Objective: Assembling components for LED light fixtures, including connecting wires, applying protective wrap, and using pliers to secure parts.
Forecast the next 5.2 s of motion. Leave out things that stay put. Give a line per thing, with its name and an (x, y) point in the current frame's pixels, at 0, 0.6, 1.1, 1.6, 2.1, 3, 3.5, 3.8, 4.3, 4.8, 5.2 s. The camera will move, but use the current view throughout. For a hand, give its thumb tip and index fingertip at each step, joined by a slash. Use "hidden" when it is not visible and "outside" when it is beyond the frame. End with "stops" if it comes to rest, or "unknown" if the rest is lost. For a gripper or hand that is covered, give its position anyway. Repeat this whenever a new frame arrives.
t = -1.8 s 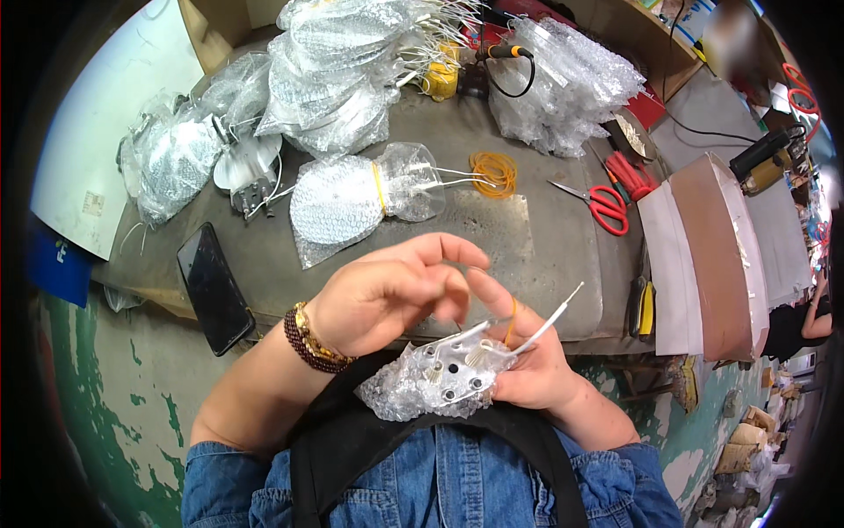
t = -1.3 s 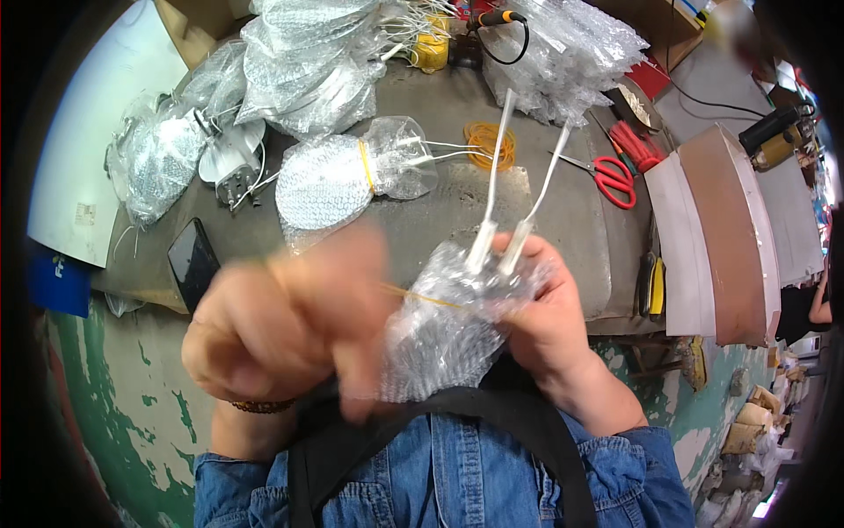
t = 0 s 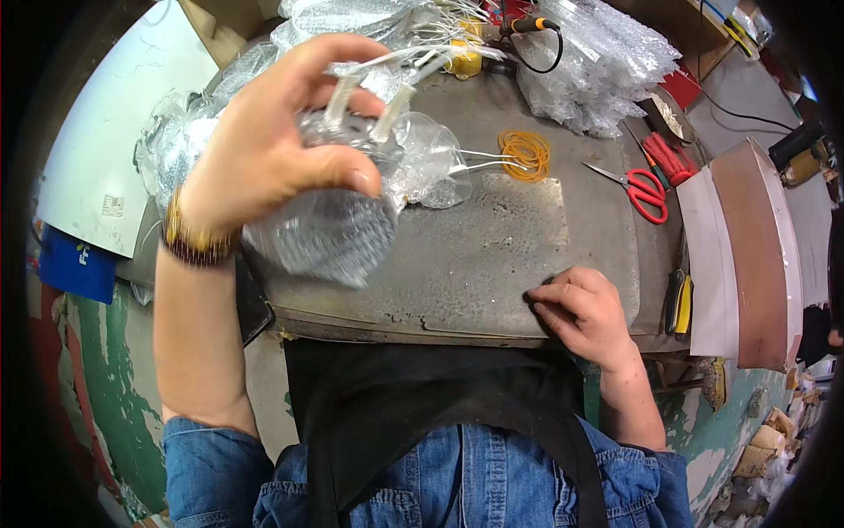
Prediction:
bubble-wrapped LED component with sleeved wires: (330, 205) (375, 197) stops
bubble-wrapped LED component with white wires: (171, 148) (171, 148) (171, 148) (171, 148) (171, 148) (198, 150) (207, 153) (203, 157) (197, 165) (166, 178) (372, 275)
left hand: (388, 184)/(376, 57) (371, 207)/(348, 152) (245, 142)/(232, 125) (281, 94)/(272, 61) (299, 51)/(289, 46) (203, 159)/(182, 119) (201, 160)/(181, 128) unknown

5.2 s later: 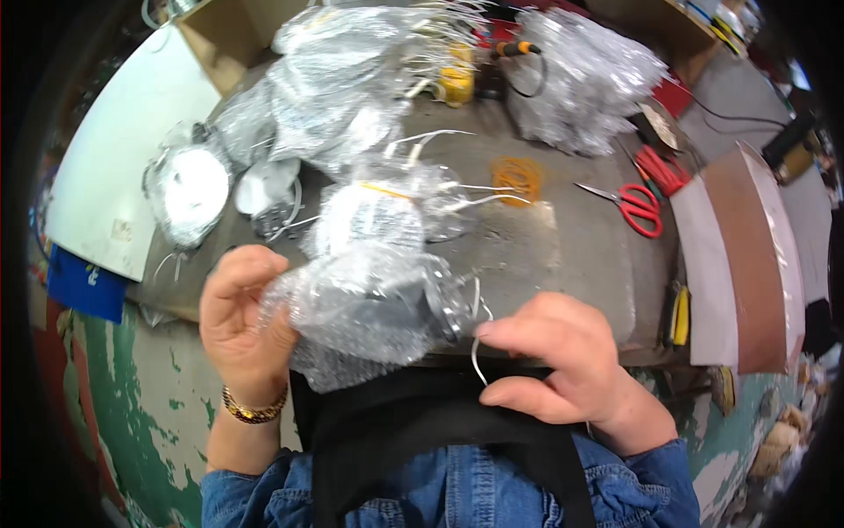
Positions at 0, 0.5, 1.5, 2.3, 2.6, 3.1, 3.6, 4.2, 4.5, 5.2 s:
bubble-wrapped LED component with white wires: (369, 310) (474, 351) (437, 381) (276, 402) (255, 427) (250, 476) (248, 486) (251, 491) (232, 496) (225, 488)
yellow and black needle-nose pliers: (677, 306) (677, 306) hidden (456, 393) (343, 395) (291, 414) (294, 435) (275, 430) (279, 436) (279, 424)
left hand: (296, 315)/(260, 260) (416, 335)/(394, 274) (384, 372)/(380, 328) (247, 410)/(257, 365) (226, 425)/(246, 384) (247, 461)/(290, 454) (215, 453)/(284, 485) (221, 492)/(242, 451) (184, 468)/(243, 495) (192, 457)/(237, 479)
right hand: (479, 400)/(487, 334) (551, 400)/(585, 381) (642, 332)/(651, 331) (517, 417)/(487, 404) (418, 407)/(371, 390) (357, 414)/(319, 405) (354, 433)/(320, 423) (336, 434)/(307, 418) (339, 442)/(303, 428) (337, 433)/(306, 413)

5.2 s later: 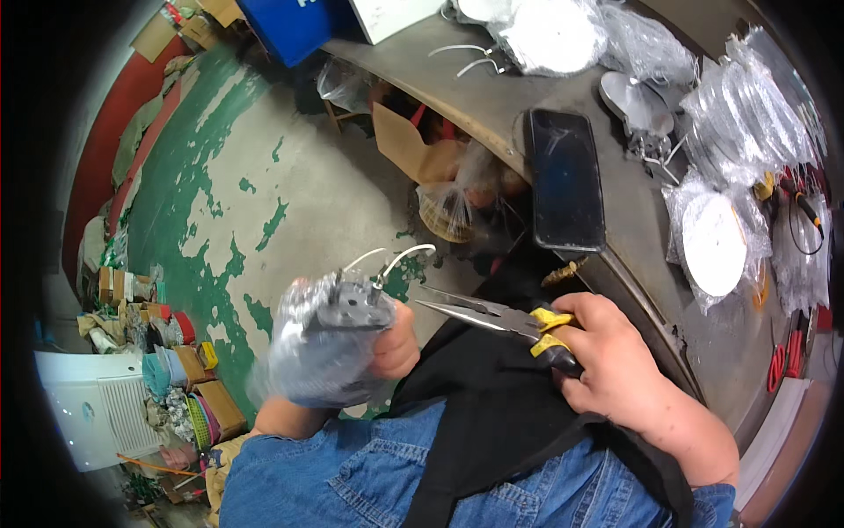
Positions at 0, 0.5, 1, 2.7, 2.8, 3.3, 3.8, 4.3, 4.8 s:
bubble-wrapped LED component with white wires: (327, 342) (388, 358) (388, 356) (402, 354) (383, 370) (402, 354) (428, 325) (412, 371) (414, 340)
yellow and black needle-nose pliers: (527, 326) (515, 337) (499, 338) (519, 339) (512, 349) (518, 339) (525, 335) (510, 360) (513, 362)
left hand: (323, 280)/(370, 345) (354, 288)/(464, 330) (351, 315)/(434, 304) (388, 320)/(420, 312) (387, 298)/(463, 338) (412, 320)/(422, 307) (419, 366)/(393, 285) (334, 361)/(468, 363) (338, 364)/(399, 301)
right hand: (565, 371)/(550, 331) (551, 384)/(536, 347) (545, 380)/(539, 348) (551, 393)/(546, 356) (551, 393)/(545, 358) (553, 391)/(545, 351) (553, 390)/(547, 351) (551, 399)/(543, 365) (560, 403)/(545, 367)

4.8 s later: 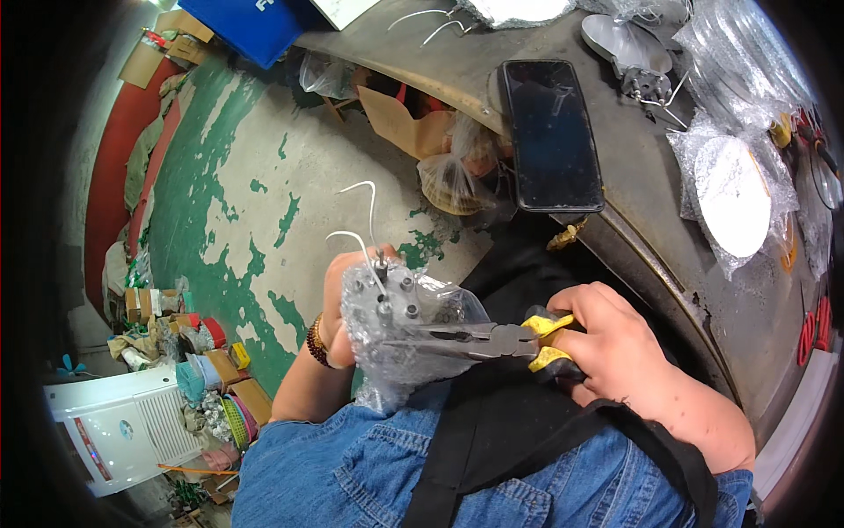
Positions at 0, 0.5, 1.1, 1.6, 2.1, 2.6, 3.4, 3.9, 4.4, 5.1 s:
bubble-wrapped LED component with white wires: (402, 326) (456, 307) (490, 324) (487, 336) (487, 338) (428, 285) (393, 277) (398, 329) (410, 338) (419, 336)
yellow and black needle-nose pliers: (516, 342) (535, 337) (636, 343) (629, 344) (625, 344) (578, 279) (546, 303) (553, 307) (553, 328) (559, 314)
left hand: (320, 357)/(390, 286) (438, 292)/(439, 262) (484, 348)/(455, 315) (482, 365)/(445, 333) (480, 369)/(447, 333) (430, 307)/(388, 294) (385, 309)/(358, 293) (385, 343)/(379, 301) (394, 358)/(382, 318) (411, 357)/(387, 329)
right hand: (570, 385)/(549, 346) (590, 356)/(592, 341) (662, 386)/(658, 354) (654, 393)/(644, 353) (641, 395)/(638, 355) (629, 336)/(624, 309) (588, 364)/(573, 323) (600, 341)/(587, 312) (598, 366)/(581, 336) (609, 348)/(596, 317)

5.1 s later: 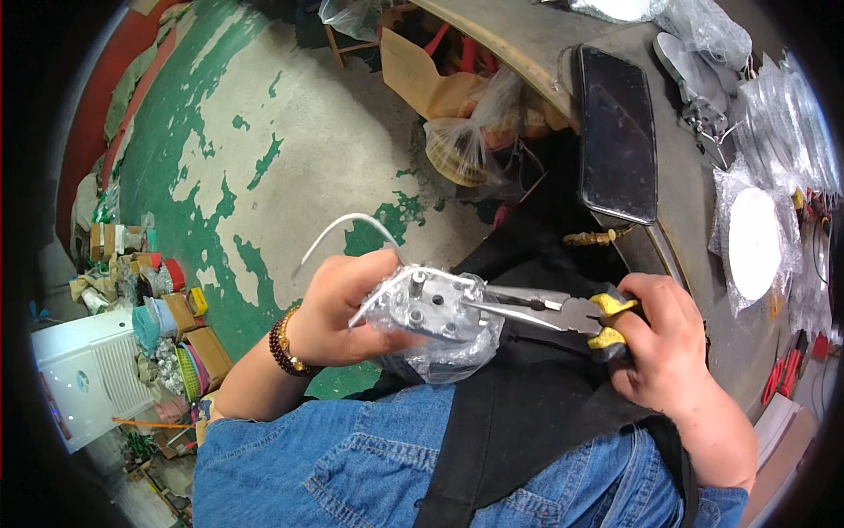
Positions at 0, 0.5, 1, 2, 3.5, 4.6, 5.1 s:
bubble-wrapped LED component with white wires: (434, 322) (440, 324) (446, 324) (439, 319) (448, 297) (602, 339) (692, 399)
yellow and black needle-nose pliers: (580, 315) (567, 338) (583, 353) (589, 316) (579, 308) (697, 342) (759, 411)
left hand: (421, 346)/(397, 309) (432, 344)/(417, 307) (435, 347)/(419, 312) (431, 337)/(419, 297) (444, 308)/(409, 277) (652, 221)/(642, 292) (737, 370)/(711, 367)
right hand: (621, 358)/(620, 327) (590, 388)/(585, 353) (611, 399)/(603, 368) (635, 348)/(629, 324) (618, 365)/(607, 322) (693, 396)/(713, 368) (723, 443)/(752, 433)

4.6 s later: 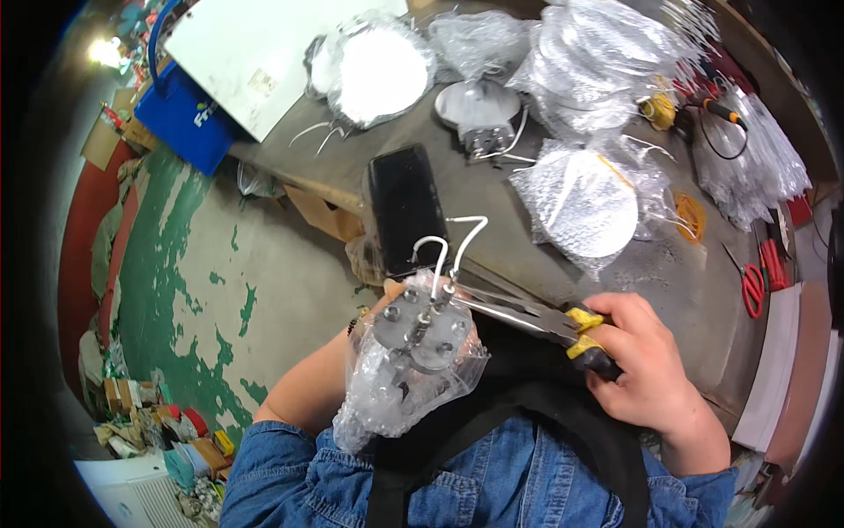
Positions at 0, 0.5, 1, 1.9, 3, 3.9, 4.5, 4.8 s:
bubble-wrapped LED component with white wires: (410, 360) (564, 378) (622, 395) (671, 413) (491, 354) (478, 359) (485, 366) (569, 400)
yellow and black needle-nose pliers: (558, 326) (731, 334) (731, 334) (731, 334) (662, 366) (574, 340) (700, 334) (700, 323)
left hand: (407, 271)/(442, 317) (620, 327)/(600, 338) (657, 388)/(641, 343) (663, 450)/(664, 390) (511, 338)/(545, 383) (470, 380)/(489, 290) (501, 348)/(517, 329) (600, 421)/(598, 362)
right hand: (595, 373)/(586, 340) (697, 391)/(724, 363) (676, 411)/(679, 403) (677, 458)/(675, 438) (662, 405)/(655, 384) (605, 385)/(600, 348) (694, 375)/(702, 348) (668, 403)/(686, 371)

